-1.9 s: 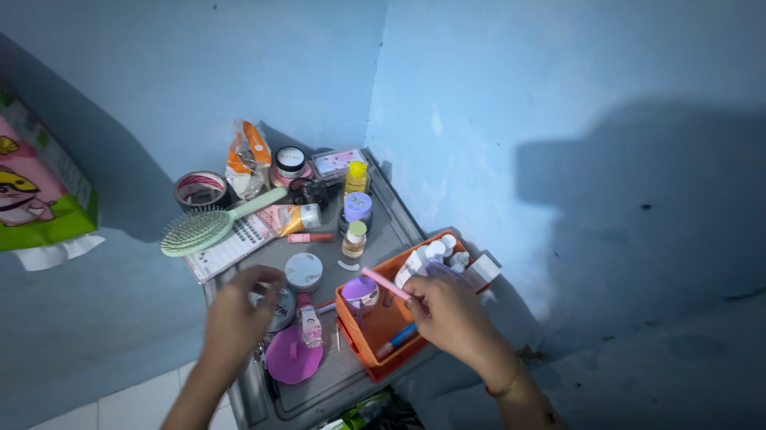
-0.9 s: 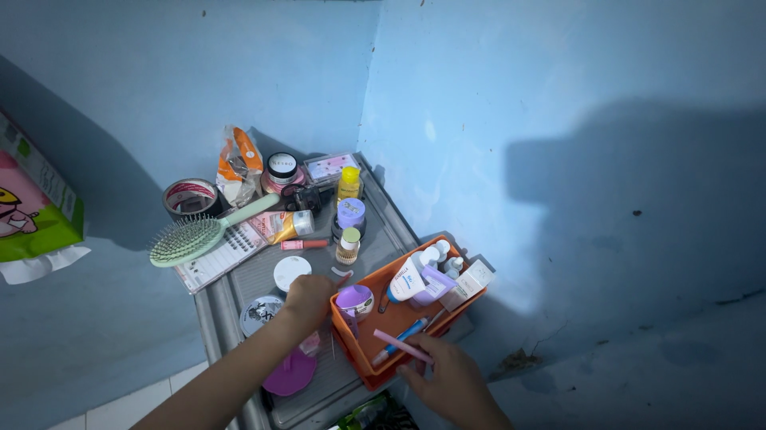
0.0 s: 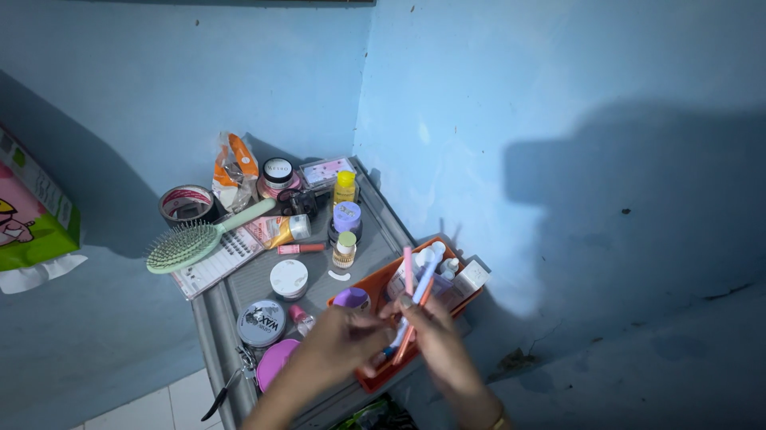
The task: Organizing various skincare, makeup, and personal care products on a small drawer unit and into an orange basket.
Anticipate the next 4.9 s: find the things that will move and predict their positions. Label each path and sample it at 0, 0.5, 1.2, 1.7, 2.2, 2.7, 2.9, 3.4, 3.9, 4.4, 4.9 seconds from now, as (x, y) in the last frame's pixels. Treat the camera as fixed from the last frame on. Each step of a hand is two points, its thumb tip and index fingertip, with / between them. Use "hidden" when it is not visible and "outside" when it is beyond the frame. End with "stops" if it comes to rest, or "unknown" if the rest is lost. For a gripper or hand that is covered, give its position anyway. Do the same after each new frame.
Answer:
pink eyebrow razor: (408, 275) (370, 319) (383, 354) (391, 348) stops
blue and orange eyebrow razors: (414, 305) (385, 312) (387, 351) (399, 344) stops
pink lip gloss tube: (300, 248) (300, 248) (300, 248) (335, 270) (373, 294) (378, 327) (380, 342) stops
clear bottle with pink cap: (303, 321) (303, 321) (303, 321) (303, 321) (303, 321) (303, 321) (307, 329) (315, 342) (344, 336) (466, 300) (453, 302)
left hand: (385, 333)/(388, 334) (290, 257)/(284, 250) (299, 248)/(296, 239) (321, 242)/(314, 238) (371, 297)/(353, 304) (380, 332)/(383, 325) (340, 305)/(332, 300) (292, 322)/(294, 319) (306, 308)/(308, 300) (416, 302)/(420, 289) (416, 340)/(408, 343)
right hand: (407, 299)/(395, 300) (411, 321)/(398, 328) (414, 336)/(392, 337) (403, 331)/(385, 330) (418, 330)/(399, 318) (456, 336)/(439, 324) (445, 320)/(429, 313) (430, 315)/(413, 306) (454, 316)/(444, 302) (464, 305)/(465, 288) (447, 306)/(456, 284)

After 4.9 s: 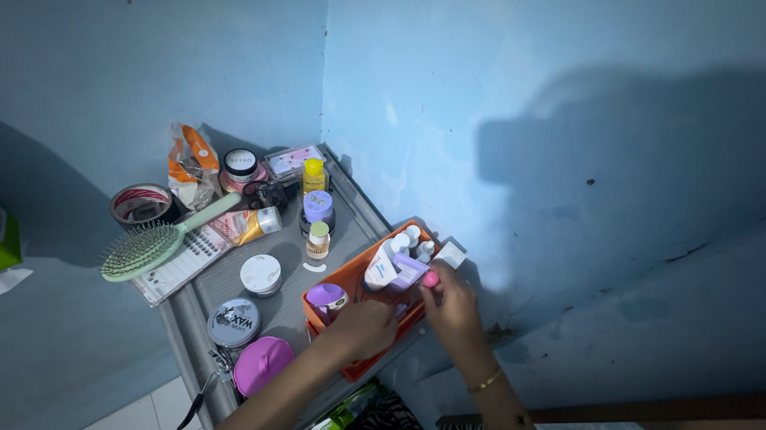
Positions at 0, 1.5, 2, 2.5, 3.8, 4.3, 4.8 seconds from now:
small bottle with pale green cap: (318, 240) (331, 234) (370, 276) (365, 288) stops
orange basket: (377, 302) (377, 302) (377, 302) (377, 302) (394, 308) (396, 301) (396, 302)
left hand: (395, 324)/(387, 328) (335, 226)/(320, 213) (360, 294)/(360, 284) (346, 271)/(326, 254) (316, 332)/(325, 297) (302, 312)/(307, 290) (303, 314)/(304, 310)
right hand: (423, 288)/(431, 266) (447, 275)/(443, 268) (446, 291)/(444, 283) (418, 311)/(436, 317) (411, 322)/(429, 308) (411, 317)/(428, 307) (409, 314)/(427, 308)

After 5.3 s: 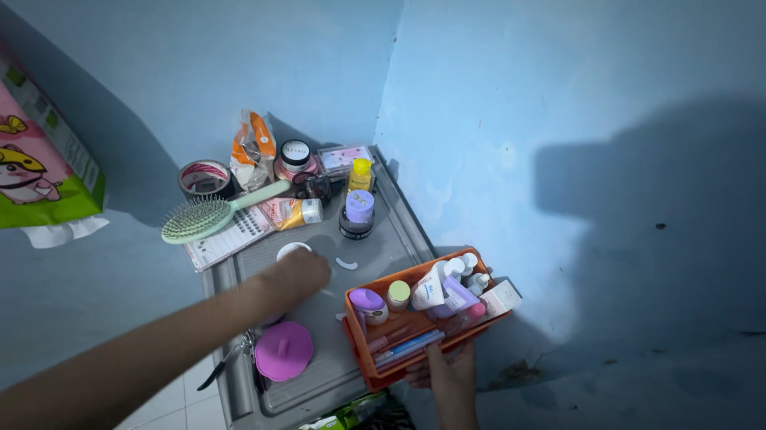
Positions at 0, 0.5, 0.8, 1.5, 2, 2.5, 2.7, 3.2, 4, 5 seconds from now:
thin white stick: (326, 293) (320, 271) (357, 271) (384, 302) (379, 295) hidden hidden hidden hidden hidden
small clear and white wrapper: (340, 317) (340, 317) (340, 317) (340, 317) (340, 317) (340, 317) (340, 317) (338, 287) (336, 242) (120, 263)
left hand: (303, 287)/(311, 282) (304, 293)/(307, 286) (338, 294)/(342, 286) (343, 309)/(348, 314) (347, 304)/(349, 306) (327, 285)/(327, 281) (324, 285)/(321, 281) (340, 312)/(340, 306) (315, 256)/(305, 247) (148, 254)/(135, 269)
right hand: (429, 337)/(447, 331) (430, 344)/(442, 321) (401, 315)/(393, 307) (390, 295)/(377, 289) (383, 289)/(374, 279) (416, 340)/(408, 336) (414, 347)/(408, 345) (374, 397)/(391, 348) (418, 391)/(415, 392) (349, 272)/(355, 267)

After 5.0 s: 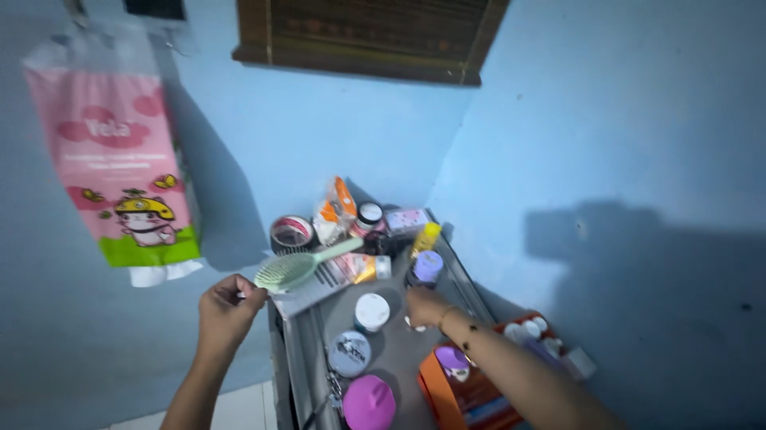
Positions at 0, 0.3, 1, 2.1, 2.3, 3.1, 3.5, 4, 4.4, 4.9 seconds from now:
small clear and white wrapper: (247, 294) (282, 275) (387, 275) (451, 311) (399, 237) hidden hidden hidden hidden hidden
curved white paper strip: (415, 325) (411, 313) (399, 317) (451, 311) (399, 237) hidden hidden hidden hidden hidden
pink lotion tube: (361, 268) (361, 268) (361, 268) (361, 268) (361, 268) (361, 268) (359, 272) (374, 253) (466, 207) (657, 407)
left hand: (263, 288)/(252, 300) (281, 279)/(273, 276) (385, 289)/(371, 264) (306, 207)/(294, 193) (341, 198)/(317, 185) (326, 195)/(317, 200) (346, 207)/(312, 203) (315, 277)/(265, 236) (312, 279)/(273, 239) (503, 372)/(512, 323)
right hand: (414, 322)/(419, 317) (419, 321)/(421, 319) (388, 313)/(389, 315) (450, 320)/(441, 315) (400, 246)/(391, 241) (355, 195)/(353, 192) (371, 274)/(366, 257) (396, 256)/(396, 245) (481, 267)/(505, 236) (575, 403)/(594, 382)

